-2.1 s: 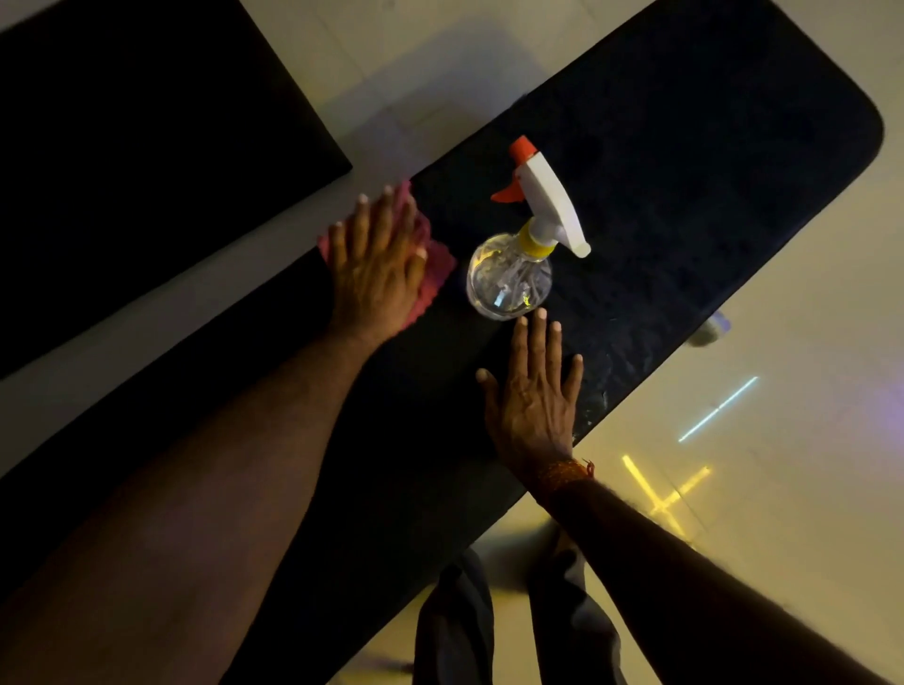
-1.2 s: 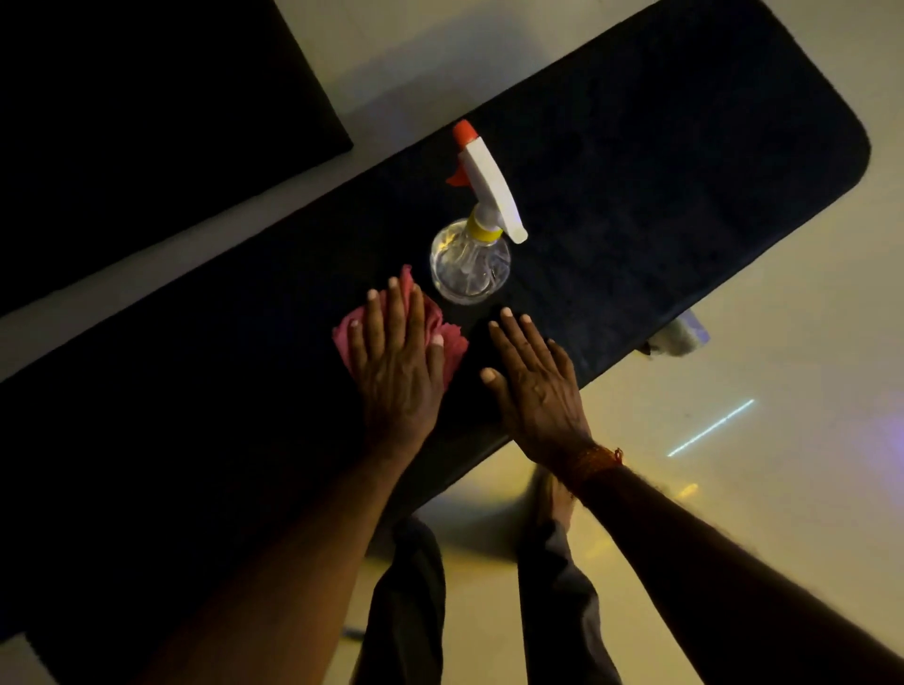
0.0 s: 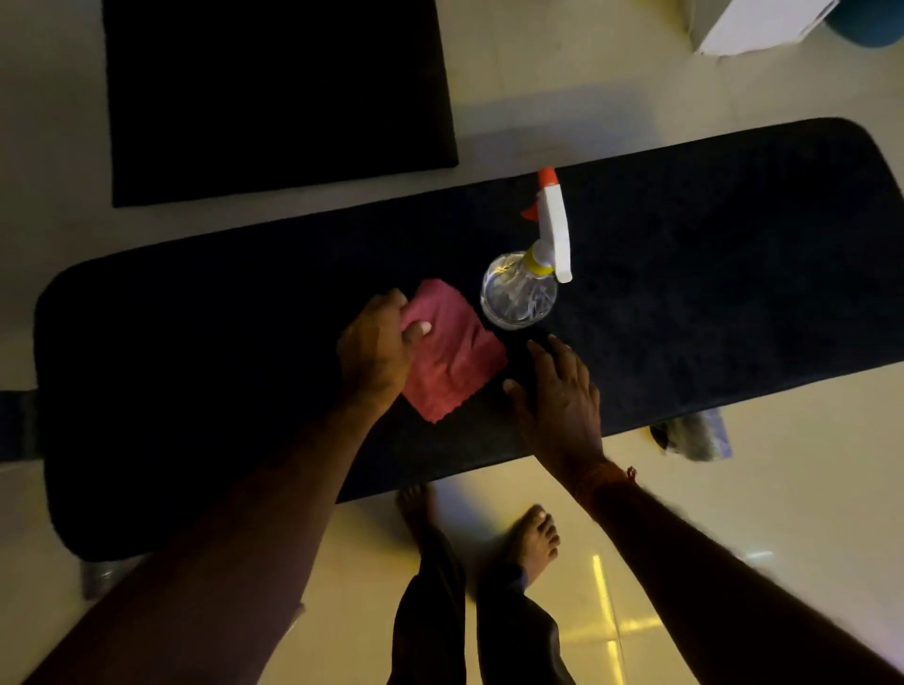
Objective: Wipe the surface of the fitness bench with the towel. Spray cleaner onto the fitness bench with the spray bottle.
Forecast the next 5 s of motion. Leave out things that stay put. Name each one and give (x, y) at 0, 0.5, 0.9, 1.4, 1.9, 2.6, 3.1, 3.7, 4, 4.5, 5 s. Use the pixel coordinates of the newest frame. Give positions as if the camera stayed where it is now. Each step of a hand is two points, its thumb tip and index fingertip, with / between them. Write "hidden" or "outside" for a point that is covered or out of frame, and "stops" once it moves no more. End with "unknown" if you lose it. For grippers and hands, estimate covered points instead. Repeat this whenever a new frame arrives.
pink towel: (444, 349) (408, 323) (404, 328) (408, 336) (408, 336) (408, 336) (408, 336) (408, 336) (408, 336) (430, 340) (300, 327)
clear spray bottle with white and red trigger head: (534, 268) (534, 268) (548, 259) (760, 292) (843, 346) (842, 414) (720, 397) (659, 444) (630, 423) (548, 321) (409, 266)
left hand: (425, 322)/(403, 309) (485, 349)/(467, 276) (502, 335)/(490, 264) (660, 308)/(658, 225) (747, 319)/(743, 216) (743, 319)/(737, 231) (612, 358)/(595, 269) (551, 391)/(527, 305) (527, 377)/(499, 304) (416, 334)/(376, 318) (302, 323)/(300, 328)
right hand: (509, 381)/(534, 340) (504, 312)/(551, 273) (524, 217)/(543, 206) (767, 212)/(808, 175) (872, 236)/(854, 246) outside/(892, 335) (718, 305)/(722, 298) (616, 374)/(620, 346) (577, 361)/(585, 345) (501, 261)/(512, 268) (350, 234)/(370, 215)

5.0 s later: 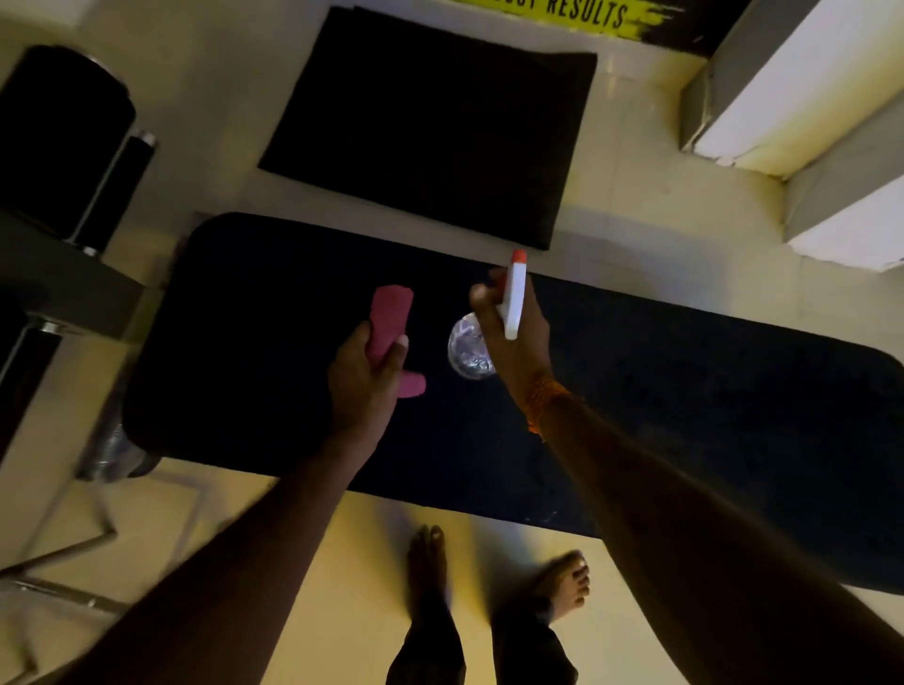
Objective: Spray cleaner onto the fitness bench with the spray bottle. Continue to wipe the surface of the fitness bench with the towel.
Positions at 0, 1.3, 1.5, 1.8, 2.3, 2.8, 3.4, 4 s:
pink towel: (393, 336) (757, 413) (821, 418) (851, 403) (853, 396) (873, 374) (863, 414) (881, 484)
clear spray bottle with white and red trigger head: (492, 325) (443, 354) stops
left hand: (403, 336)/(397, 338) (761, 390)/(747, 372) (826, 416)/(824, 383) (846, 440)/(830, 352) (823, 465)/(812, 359) (822, 465)/(806, 363) (826, 465)/(811, 361) (840, 520)/(861, 432)
right hand: (473, 289)/(489, 280) (807, 408)/(827, 372) (879, 418)/(863, 392) (886, 408)/outside (843, 382)/(867, 364) (878, 366)/(892, 343) (874, 418)/(886, 391) (889, 487)/outside

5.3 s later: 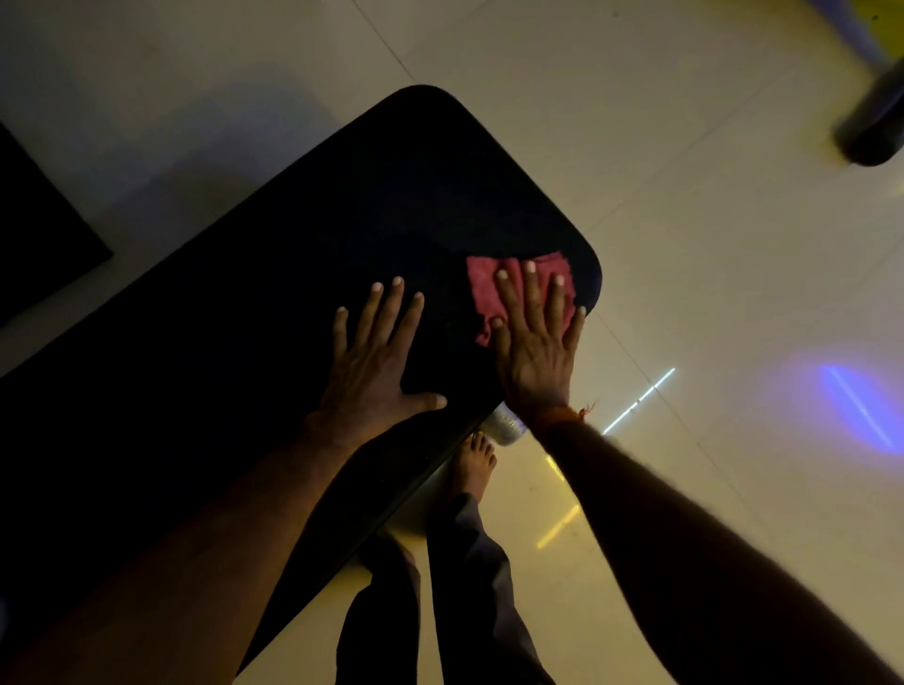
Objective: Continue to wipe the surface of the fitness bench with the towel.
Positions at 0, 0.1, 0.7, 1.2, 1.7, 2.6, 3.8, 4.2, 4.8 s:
pink towel: (520, 299) (484, 328) (452, 255) (348, 267) (343, 178) (296, 255) (371, 436) (310, 445) (285, 343)
left hand: (449, 398)/(413, 292) (430, 401)/(393, 294) (356, 380)/(292, 282) (325, 369)/(247, 269) (314, 358)/(224, 261) (301, 408)/(187, 331) (301, 566)/(228, 493) (224, 565)/(156, 505) (194, 501)/(130, 459)
right hand: (500, 317)/(517, 273) (456, 360)/(469, 312) (427, 267)/(447, 222) (348, 296)/(328, 250) (321, 198)/(324, 148) (312, 277)/(280, 232) (375, 466)/(364, 417) (301, 486)/(294, 429) (285, 377)/(273, 324)

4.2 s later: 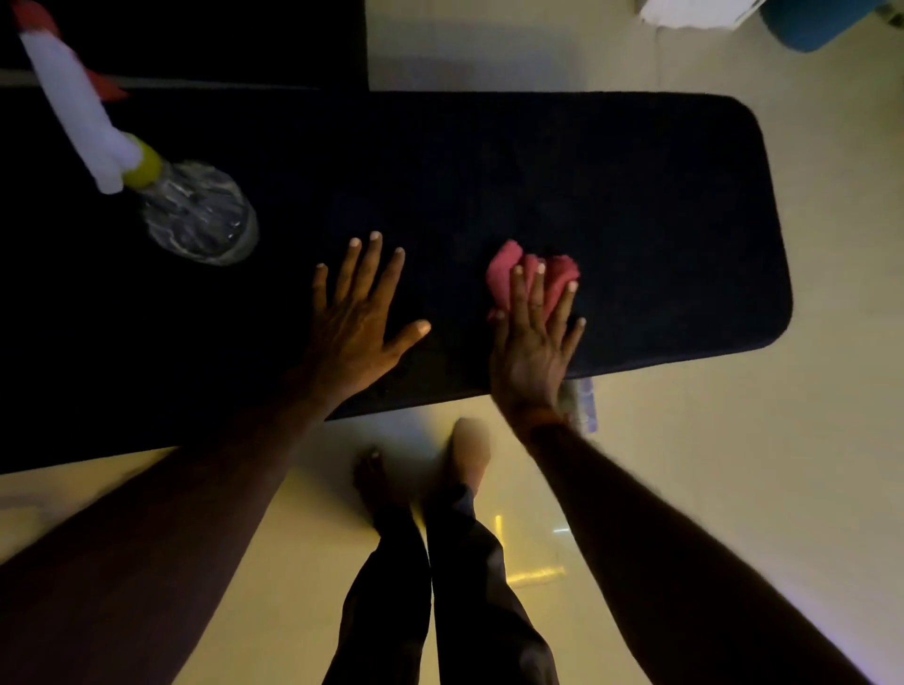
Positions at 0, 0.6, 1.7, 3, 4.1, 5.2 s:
pink towel: (533, 282) (551, 203) (389, 128) (307, 138) (380, 327) (312, 316)
left hand: (427, 319)/(394, 249) (427, 263)/(396, 205) (391, 218)/(326, 160) (361, 305)/(286, 251) (340, 379)/(282, 300) (255, 381)/(221, 324)
right hand: (504, 308)/(525, 264) (531, 228)/(552, 185) (394, 164)/(381, 113) (329, 161)/(300, 117) (393, 370)/(372, 323) (296, 357)/(286, 304)

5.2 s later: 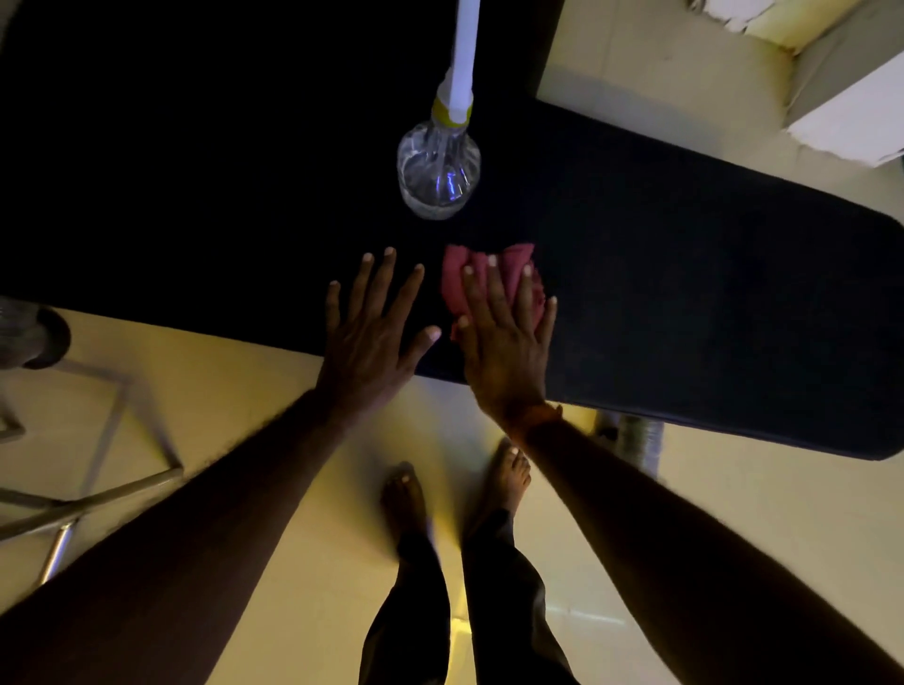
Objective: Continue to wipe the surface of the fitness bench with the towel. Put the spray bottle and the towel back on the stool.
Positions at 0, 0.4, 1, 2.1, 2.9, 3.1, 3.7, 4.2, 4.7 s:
pink towel: (492, 287) (456, 295) (528, 243) (526, 195) (578, 164) (443, 207) hidden hidden hidden
clear spray bottle with white and red trigger head: (446, 133) (446, 133) (446, 133) (446, 133) (386, 182) outside hidden hidden hidden
left hand: (433, 325)/(413, 268) (421, 302)/(400, 252) (452, 300)/(414, 247) (489, 227)/(412, 201) (420, 148)/(380, 194) (9, 243)/outside unknown
right hand: (465, 318)/(472, 270) (455, 332)/(451, 283) (510, 276)/(520, 229) (528, 216)/(520, 176) (603, 189)/(567, 132) (475, 273)/(422, 143) unknown

